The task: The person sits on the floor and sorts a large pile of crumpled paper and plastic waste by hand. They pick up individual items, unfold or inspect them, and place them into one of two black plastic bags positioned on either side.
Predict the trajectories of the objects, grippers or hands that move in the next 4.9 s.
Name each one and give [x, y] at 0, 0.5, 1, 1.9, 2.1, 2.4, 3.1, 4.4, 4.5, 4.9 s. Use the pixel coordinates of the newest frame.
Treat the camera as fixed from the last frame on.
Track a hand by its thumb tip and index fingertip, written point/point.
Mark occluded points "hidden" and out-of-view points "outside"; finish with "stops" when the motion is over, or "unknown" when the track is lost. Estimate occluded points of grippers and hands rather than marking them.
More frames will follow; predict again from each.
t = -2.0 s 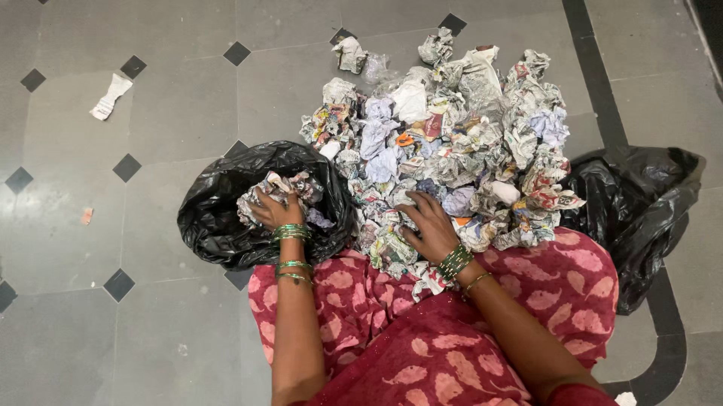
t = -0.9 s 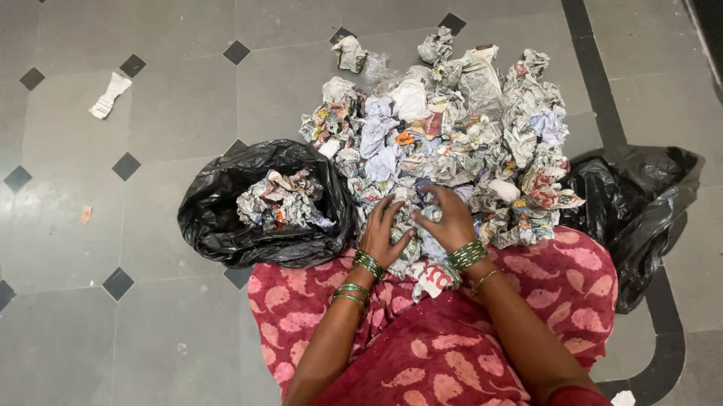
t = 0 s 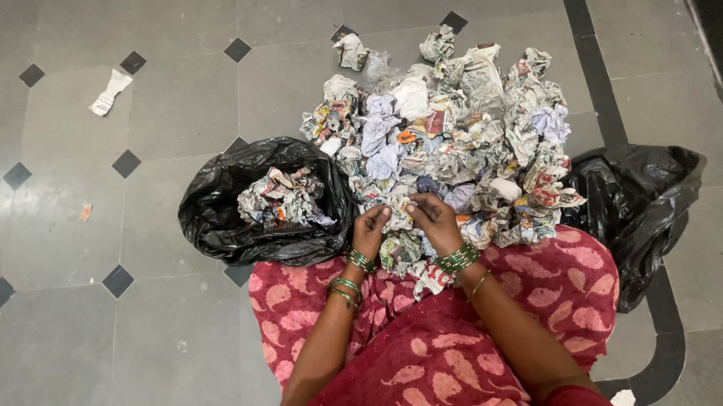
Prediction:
crumpled newspaper scrap: [399, 211] [394, 210] [389, 206] [387, 209] [398, 211] [402, 212] [412, 218] [388, 210] [386, 216] [366, 218]
left hand: [389, 210]/[392, 208] [395, 217]/[387, 203] [365, 203]/[367, 197] [387, 216]/[392, 209] [380, 213]/[384, 201] [384, 215]/[386, 198] [399, 222]/[384, 189] [397, 213]/[396, 204] [385, 208]/[387, 202] [361, 213]/[371, 199]
right hand: [409, 208]/[408, 201] [403, 214]/[407, 202] [414, 206]/[413, 199] [393, 226]/[403, 216] [417, 206]/[416, 204] [423, 198]/[424, 194] [417, 210]/[414, 197] [406, 228]/[400, 208] [401, 227]/[392, 210] [387, 240]/[377, 215]

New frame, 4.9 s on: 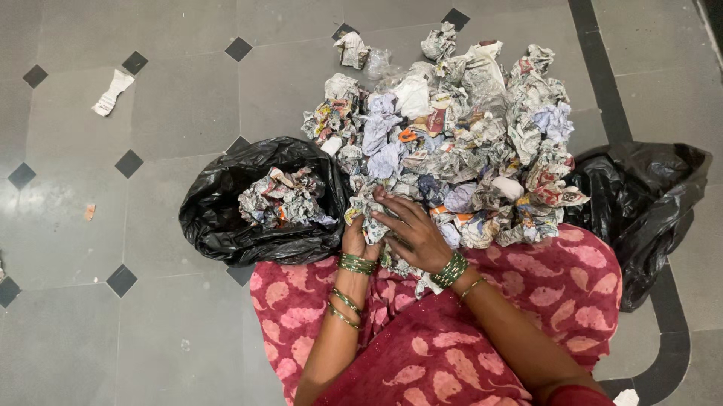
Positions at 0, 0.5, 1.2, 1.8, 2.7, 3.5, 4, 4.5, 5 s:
crumpled newspaper scrap: [367, 218] [397, 221] [386, 232] [413, 212] [312, 203] [308, 199] hidden hidden hidden
small orange and white wrapper: [408, 135] [408, 135] [408, 135] [408, 135] [408, 135] [405, 137] [407, 154] [408, 199] [401, 212]
left hand: [362, 213]/[373, 199] [388, 218]/[394, 217] [369, 216]/[395, 204] [385, 217]/[392, 207] [351, 236]/[336, 220] [417, 229]/[415, 206] [410, 227]/[412, 212] [400, 216]/[391, 192] [398, 216]/[393, 196]
right hand: [388, 240]/[378, 214] [402, 214]/[404, 204] [378, 244]/[370, 216] [417, 197]/[415, 221] [312, 190]/[314, 166] [412, 165]/[407, 143] [411, 160]/[406, 147] [412, 209]/[413, 198] [399, 228]/[398, 206]

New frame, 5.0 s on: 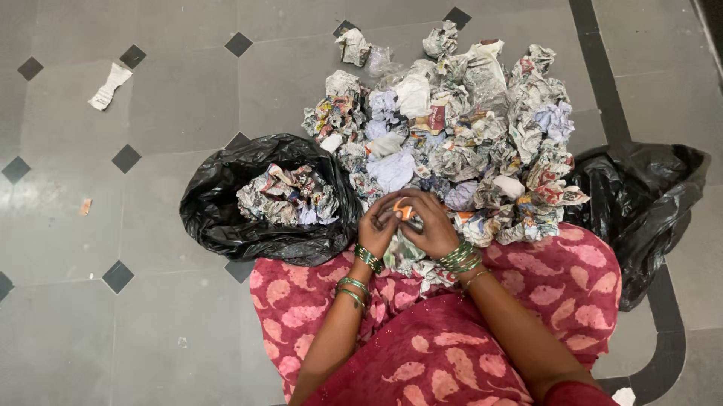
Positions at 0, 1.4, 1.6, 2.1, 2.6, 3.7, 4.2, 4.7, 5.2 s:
small orange and white wrapper: [403, 210] [406, 203] [405, 204] [401, 210] [396, 213] [400, 205] [345, 183] [289, 206] [292, 204]
left hand: [400, 214]/[395, 194] [395, 214]/[399, 204] [394, 213]/[402, 207] [397, 214]/[397, 208] [402, 219]/[396, 216] [398, 213]/[394, 194] [343, 198]/[336, 174] [297, 214]/[278, 198] [302, 245]/[287, 235]
right hand: [401, 225]/[400, 203] [402, 215]/[410, 194] [402, 214]/[408, 192] [398, 238]/[398, 193] [403, 227]/[396, 202] [403, 214]/[400, 186] [399, 215]/[392, 201] stops

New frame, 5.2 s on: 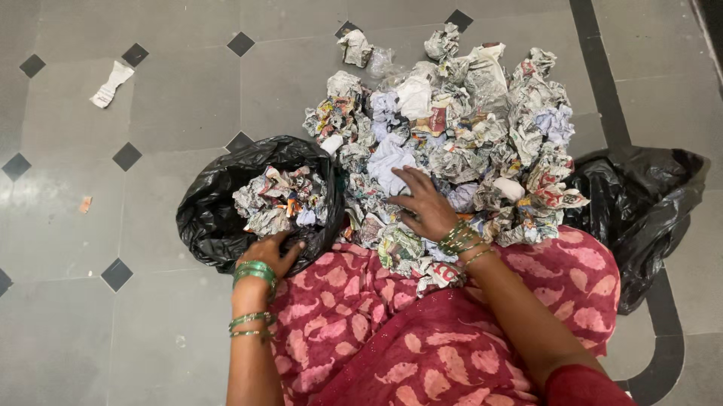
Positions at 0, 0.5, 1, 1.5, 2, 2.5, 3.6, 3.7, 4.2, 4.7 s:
pale lavender written paper sheet: [392, 168] [402, 160] [409, 194] [406, 205] [407, 207] [423, 203] [413, 223] [408, 217] [412, 201] [413, 210]
left hand: [303, 244]/[288, 234] [348, 230]/[342, 214] [401, 212]/[394, 172] [399, 197]/[387, 185] [385, 197]/[384, 199] [411, 206]/[400, 184] [399, 206]/[391, 178] [391, 203]/[382, 183] [389, 203]/[387, 204] [366, 195]/[373, 194]
right hand: [404, 218]/[390, 202] [416, 195]/[412, 180] [423, 201]/[431, 188] [419, 205]/[424, 183] [431, 191]/[432, 192] [434, 190]/[439, 188] [409, 210]/[410, 193] [419, 195]/[421, 198] [446, 180]/[446, 173] [458, 174]/[466, 153]

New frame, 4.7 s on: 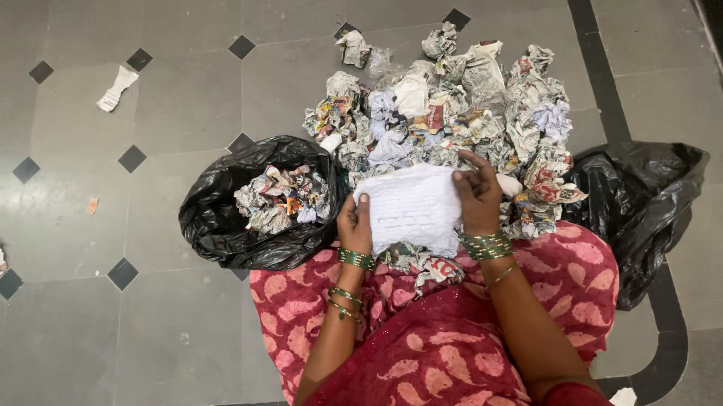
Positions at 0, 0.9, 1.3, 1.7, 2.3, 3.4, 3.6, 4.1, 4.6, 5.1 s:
pale lavender written paper sheet: [411, 210] [412, 155] [381, 188] [389, 210] [403, 203] [385, 212] [396, 214] [390, 215] stops
left hand: [363, 196]/[371, 194] [354, 195]/[360, 185] [355, 198]/[380, 189] [383, 212]/[392, 204] [377, 206]/[365, 193] [376, 212]/[374, 193] [389, 210]/[392, 193] [391, 212]/[383, 196] [374, 208]/[399, 206] [379, 207]/[412, 196]
right hand: [455, 174]/[463, 153] [435, 194]/[438, 160] [405, 241]/[384, 233] [396, 231]/[406, 177] [422, 193]/[416, 177] [381, 251]/[400, 181] [400, 217]/[388, 196] [399, 219]/[378, 192] [394, 214]/[382, 204] [396, 208]/[385, 198]

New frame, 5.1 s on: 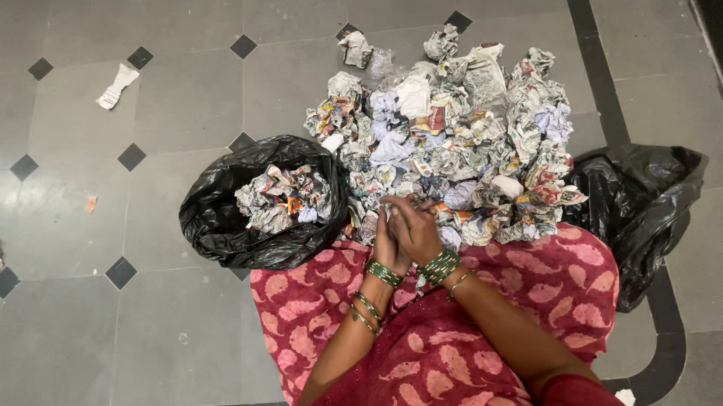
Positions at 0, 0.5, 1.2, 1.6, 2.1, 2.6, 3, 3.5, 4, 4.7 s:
pale lavender written paper sheet: [390, 212] [363, 214] [328, 216] [260, 196] [272, 210] stops
crumpled lavender paper: [392, 149] [392, 149] [392, 149] [392, 149] [392, 149] [392, 149] [392, 149] [389, 151] [387, 178] [389, 199]
left hand: [379, 207]/[413, 197] [381, 212]/[396, 201] [312, 191]/[329, 205] [284, 204]/[262, 185] [307, 193]/[300, 181] [334, 203]/[313, 188] [348, 202]/[348, 191] [407, 228]/[406, 211] [390, 214]/[366, 181] [376, 203]/[381, 213]
right hand: [396, 209]/[385, 198] [393, 208]/[386, 179] [381, 224]/[375, 206] [402, 220]/[394, 204] [401, 220]/[395, 204] [404, 218]/[398, 203] [411, 198]/[407, 183] [401, 178]/[393, 160] [397, 212]/[396, 204] [397, 212]/[402, 182]

